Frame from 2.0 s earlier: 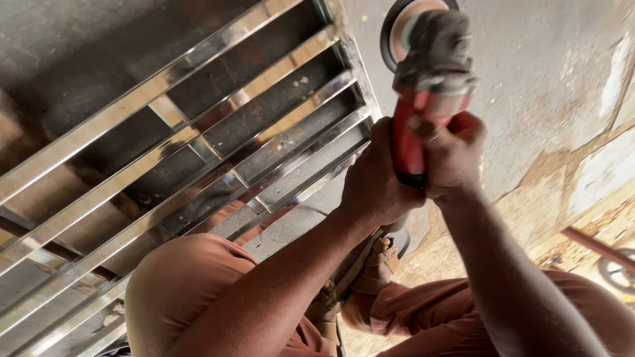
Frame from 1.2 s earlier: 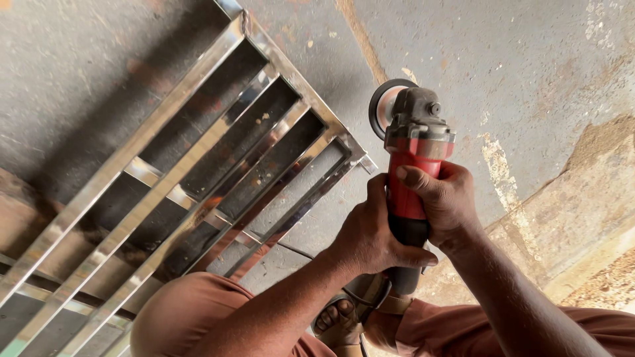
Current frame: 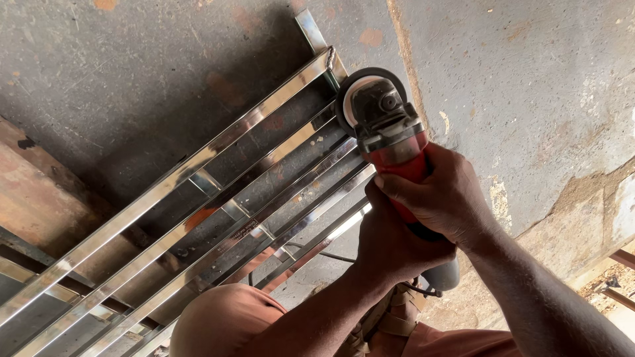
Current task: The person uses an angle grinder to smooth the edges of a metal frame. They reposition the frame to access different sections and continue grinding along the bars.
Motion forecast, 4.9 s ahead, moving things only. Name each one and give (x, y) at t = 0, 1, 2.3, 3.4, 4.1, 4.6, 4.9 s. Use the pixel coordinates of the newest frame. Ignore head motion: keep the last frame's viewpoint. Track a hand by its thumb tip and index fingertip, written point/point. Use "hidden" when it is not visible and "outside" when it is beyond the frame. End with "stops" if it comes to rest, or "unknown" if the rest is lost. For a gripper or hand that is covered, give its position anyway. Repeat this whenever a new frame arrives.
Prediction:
red and black angle grinder: (404, 174) (396, 145) (395, 141) (395, 144) (386, 140) (392, 142) (395, 144)
left hand: (453, 239)/(403, 172) (448, 219)/(384, 143) (443, 218)/(382, 143) (439, 217)/(383, 142) (435, 215)/(386, 145) (440, 215)/(379, 142) (441, 221)/(382, 147)
right hand: (382, 184)/(400, 166) (374, 151)/(381, 143) (372, 144)/(382, 141) (375, 141)/(384, 144) (368, 143)/(384, 143) (371, 139)/(382, 142) (370, 140)/(372, 134)

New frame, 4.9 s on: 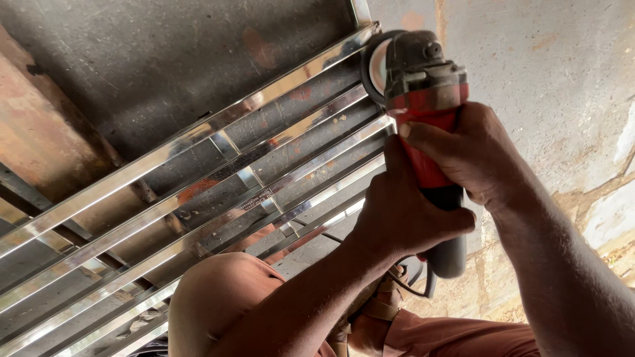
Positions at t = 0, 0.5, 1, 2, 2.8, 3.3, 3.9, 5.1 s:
red and black angle grinder: (429, 137) (433, 133) (433, 130) (437, 128) (433, 123) (433, 125) (436, 127) (434, 117)
left hand: (466, 218)/(411, 139) (468, 217)/(413, 142) (467, 217)/(411, 139) (469, 212)/(414, 138) (463, 207)/(417, 136) (468, 209)/(417, 134) (463, 216)/(420, 140) (459, 190)/(407, 109)
right hand: (408, 128)/(405, 123) (413, 125)/(410, 120) (410, 118)/(404, 109) (416, 120)/(414, 113) (410, 117)/(408, 110) (411, 114)/(411, 106) (415, 120)/(425, 127) (402, 125)/(416, 104)

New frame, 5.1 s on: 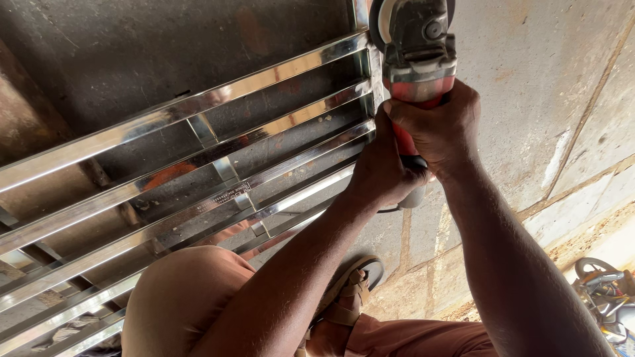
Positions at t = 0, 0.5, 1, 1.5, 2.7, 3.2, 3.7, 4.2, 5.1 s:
red and black angle grinder: (417, 104) (416, 102) (419, 102) (417, 106) (448, 143) (437, 131) (436, 132) (437, 129) (437, 124)
left hand: (433, 174)/(388, 97) (435, 171)/(389, 99) (437, 171)/(389, 96) (436, 173)/(389, 96) (483, 220)/(430, 140) (476, 213)/(421, 141) (481, 211)/(419, 143) (483, 212)/(427, 146) (482, 210)/(428, 137)
right hand: (390, 107)/(403, 89) (390, 110)/(405, 88) (391, 106)/(405, 85) (386, 109)/(402, 85) (446, 129)/(439, 124) (421, 117)/(419, 116) (417, 117)/(416, 116) (414, 108)/(411, 105) (416, 106)/(414, 104)

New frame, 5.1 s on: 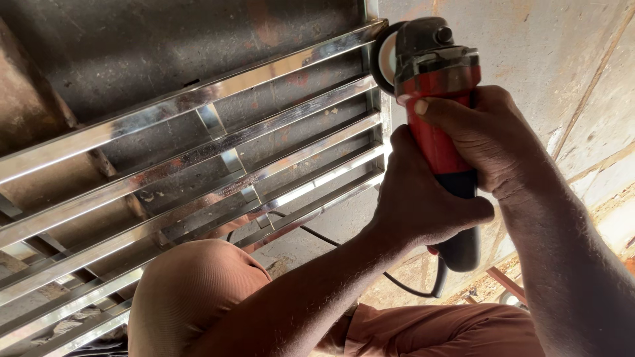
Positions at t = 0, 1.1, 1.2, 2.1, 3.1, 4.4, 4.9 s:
red and black angle grinder: (440, 127) (444, 114) (447, 115) (448, 142) (441, 135) (437, 122) (435, 121)
left hand: (482, 212)/(429, 139) (482, 204)/(426, 131) (485, 206)/(426, 131) (483, 225)/(431, 151) (476, 220)/(420, 141) (475, 205)/(419, 137) (476, 204)/(418, 134)
right hand: (421, 107)/(417, 106) (438, 94)/(420, 90) (438, 90)/(420, 88) (439, 116)/(432, 118) (426, 112)/(416, 109) (416, 105)/(410, 100) (415, 107)/(412, 106)

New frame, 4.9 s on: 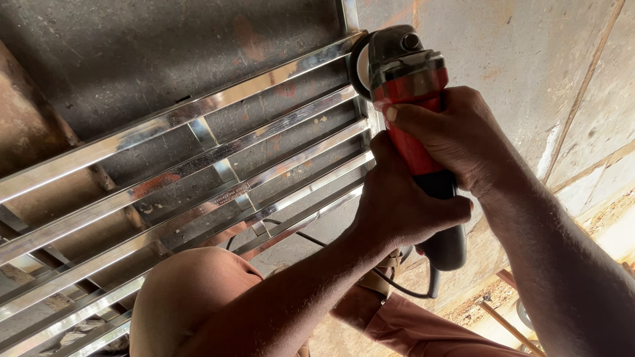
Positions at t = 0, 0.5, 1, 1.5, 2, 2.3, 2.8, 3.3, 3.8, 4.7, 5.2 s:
red and black angle grinder: (417, 129) (418, 130) (421, 128) (418, 124) (426, 127) (424, 127) (422, 123) (428, 122) (433, 130) (410, 113) (412, 114)
left hand: (462, 208)/(403, 143) (463, 209)/(407, 144) (467, 206)/(410, 145) (465, 205)/(409, 145) (468, 211)/(413, 142) (465, 213)/(411, 143) (464, 209)/(410, 141) (471, 211)/(412, 143) (461, 213)/(413, 134) (428, 184)/(382, 113) (426, 185)/(382, 112)
right hand: (395, 116)/(395, 116) (395, 113)/(392, 113) (399, 110)/(397, 110) (395, 110)/(398, 112) (400, 108)/(396, 105) (401, 107)/(397, 104) (403, 105)/(397, 101) (409, 103)/(405, 104) (413, 118)/(421, 124) (385, 122)/(398, 106) (384, 123)/(396, 105)

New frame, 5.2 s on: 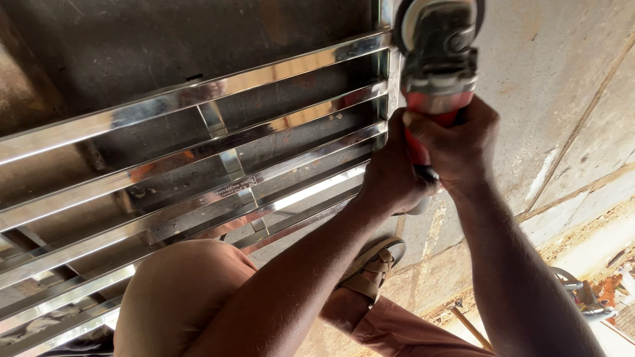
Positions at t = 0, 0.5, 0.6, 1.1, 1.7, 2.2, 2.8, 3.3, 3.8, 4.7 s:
red and black angle grinder: (435, 109) (430, 114) (435, 106) (431, 102) (449, 139) (449, 131) (450, 130) (447, 127) (450, 128) (455, 122)
left hand: (438, 184)/(401, 105) (437, 180)/(400, 103) (434, 183)/(397, 109) (436, 180)/(399, 105) (484, 205)/(426, 155) (479, 208)/(426, 149) (486, 209)/(426, 148) (486, 208)/(423, 142) (487, 211)/(426, 147) (490, 204)/(432, 138)
right hand: (406, 116)/(420, 98) (404, 118)/(419, 98) (410, 113)/(425, 96) (403, 105)/(421, 86) (446, 126)/(438, 124) (441, 112)/(435, 110) (440, 114)/(435, 110) (440, 114)/(433, 111) (439, 110)/(435, 108) (447, 104)/(438, 103)

